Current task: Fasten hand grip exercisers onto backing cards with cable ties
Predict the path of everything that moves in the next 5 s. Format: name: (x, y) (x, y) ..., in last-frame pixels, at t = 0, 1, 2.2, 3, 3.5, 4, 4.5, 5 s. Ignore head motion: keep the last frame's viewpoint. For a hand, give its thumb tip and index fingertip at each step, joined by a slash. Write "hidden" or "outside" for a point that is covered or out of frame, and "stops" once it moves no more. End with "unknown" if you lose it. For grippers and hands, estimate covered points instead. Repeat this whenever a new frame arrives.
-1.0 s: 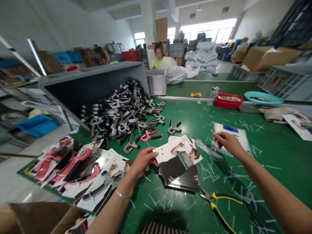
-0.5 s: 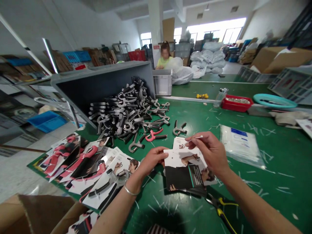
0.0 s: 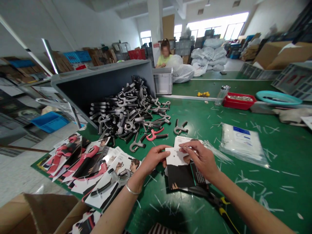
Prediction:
printed backing card: (184, 168) (190, 176) (188, 159) (197, 169) stops
grey and black hand gripper: (180, 129) (180, 129) (180, 128) (190, 145) (187, 161) stops
white cable tie: (188, 149) (183, 150) (183, 170) hidden hidden hidden hidden hidden
left hand: (172, 152)/(174, 149) (169, 164)/(174, 164) (174, 165)/(172, 160) (177, 149)/(174, 133) (176, 156)/(178, 154) (189, 154)/(190, 154) stops
right hand: (187, 148)/(183, 147) (182, 151)/(182, 152) (190, 126)/(182, 126) (199, 141)/(201, 145) (197, 165)/(196, 160) (191, 157)/(191, 159) (191, 160)/(191, 164) (191, 160)/(192, 164)

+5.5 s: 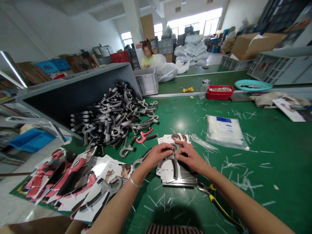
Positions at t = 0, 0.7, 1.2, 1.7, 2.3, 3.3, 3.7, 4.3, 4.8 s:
left hand: (174, 152)/(176, 149) (175, 151)/(177, 150) (175, 152)/(176, 153) (184, 173)/(183, 173) (167, 170)/(166, 166) (169, 166)/(171, 166) (170, 167)/(171, 166) (168, 165)/(169, 167) (171, 172)/(167, 162)
right hand: (176, 156)/(177, 159) (177, 157)/(177, 160) (177, 154)/(177, 156) (179, 152)/(175, 145) (176, 168)/(176, 172) (176, 166)/(179, 171) (175, 165)/(178, 170) (172, 167)/(172, 166) (173, 167)/(173, 169)

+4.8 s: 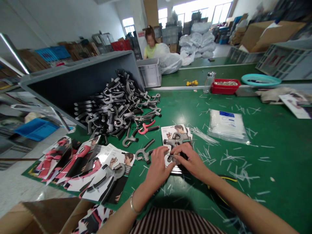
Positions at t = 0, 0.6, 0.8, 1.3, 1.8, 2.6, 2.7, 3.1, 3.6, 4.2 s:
printed backing card: (175, 147) (166, 144) (172, 144) (179, 146) (175, 144) (175, 149) (175, 149) (157, 149) (46, 158) hidden
printed backing card: hidden (183, 152) (183, 152) (183, 152) (183, 152) (183, 152) (183, 152) (183, 152) (183, 152) (179, 146)
grey and black hand gripper: (175, 142) (167, 143) (174, 141) (179, 144) (177, 143) (174, 145) (174, 145) (161, 144) (45, 155) hidden
yellow-handled cutting pliers: (212, 185) (212, 185) (212, 176) (200, 157) (187, 149) (182, 153) (182, 153) (180, 189) (210, 178) (207, 177)
left hand: (172, 161)/(169, 151) (153, 145)/(155, 144) (168, 144)/(169, 142) (172, 147)/(170, 141) (171, 147)/(169, 141) (172, 147)/(171, 142) (171, 147)/(170, 141) (160, 146)/(158, 139) (145, 145)/(147, 139) (169, 144)/(167, 142)
right hand: (175, 156)/(174, 158) (213, 187)/(209, 167) (221, 187)/(214, 174) (206, 165)/(195, 165) (193, 154)/(192, 162) (193, 150)/(177, 144) (192, 150)/(176, 143) (195, 179)/(178, 173) (215, 182)/(212, 167) (208, 132)/(207, 134)

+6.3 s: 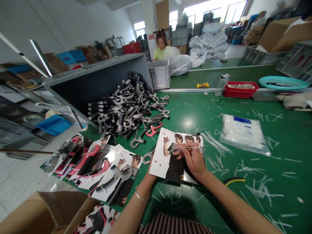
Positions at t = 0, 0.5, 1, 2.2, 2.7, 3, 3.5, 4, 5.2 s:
printed backing card: (168, 156) (169, 157) (170, 157) (175, 158) (176, 158) (177, 157) (180, 161) (187, 152) (184, 161)
white cable tie: (185, 148) (185, 150) (186, 151) (173, 155) (171, 153) (174, 157) hidden hidden hidden
white cable tie: hidden hidden hidden hidden hidden hidden hidden (215, 139) (207, 131)
right hand: (183, 147)/(181, 148) (183, 149)/(180, 149) (182, 151)/(179, 150) (180, 156)/(173, 157) (177, 158)/(171, 155) (177, 158)/(174, 158) (214, 143)/(212, 143) (219, 139)/(219, 141) (202, 140)/(202, 142)

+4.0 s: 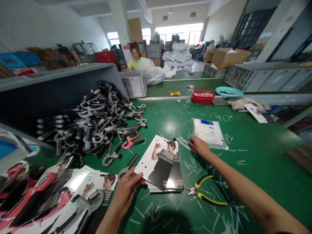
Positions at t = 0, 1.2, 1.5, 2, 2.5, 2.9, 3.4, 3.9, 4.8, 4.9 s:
printed backing card: (157, 162) (158, 171) (151, 174) (151, 173) (153, 174) (152, 173) (152, 175) (152, 174) (155, 175) (156, 174)
white cable tie: (188, 142) (176, 138) (149, 153) (149, 158) (143, 160) (142, 160) (140, 162) (141, 164) (139, 166) (140, 161)
left hand: (142, 175)/(142, 168) (136, 166)/(139, 161) (134, 167)/(135, 166) (138, 168)/(138, 158) (137, 173)/(138, 169) (135, 173)/(141, 168) (138, 174)/(142, 170) (141, 171)/(140, 162) (132, 166)/(133, 161) (136, 165)/(135, 159)
right hand: (191, 142)/(191, 144) (172, 147)/(173, 149) (143, 154)/(145, 155) (144, 156)/(144, 157) (143, 159)/(141, 160) (143, 158)/(142, 159) (144, 160)/(140, 162) (147, 160)/(141, 163) (140, 165)/(140, 166) (141, 163)/(141, 164)

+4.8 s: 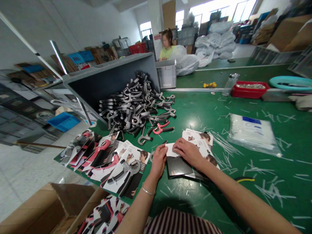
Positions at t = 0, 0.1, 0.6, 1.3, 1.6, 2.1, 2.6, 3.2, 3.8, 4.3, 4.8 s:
printed backing card: (188, 161) (189, 160) (191, 147) (198, 150) stops
grey and black hand gripper: (155, 154) (155, 154) (155, 154) (169, 137) (191, 135) (193, 147) (193, 148) (193, 147) (195, 144) (190, 146) (189, 145)
white cable tie: (173, 149) (174, 145) (176, 153) hidden hidden hidden hidden hidden hidden hidden (184, 153)
left hand: (167, 147)/(167, 144) (170, 147)/(168, 143) (176, 156)/(174, 154) (160, 129)/(167, 130) (191, 120)/(192, 120) (187, 140)/(190, 139) (193, 141)/(193, 141) (193, 140)/(194, 141) (196, 142)/(195, 144) (191, 165)/(182, 153) (178, 154)/(180, 155)
right hand: (174, 148)/(174, 149) (176, 146)/(175, 148) (197, 147)/(194, 147) (198, 143)/(200, 136) (199, 139)/(200, 138) (203, 150)/(203, 148) (194, 145)/(195, 147) (194, 145)/(193, 149) (195, 143)/(193, 138) (198, 154)/(195, 154) (191, 158)/(190, 159)

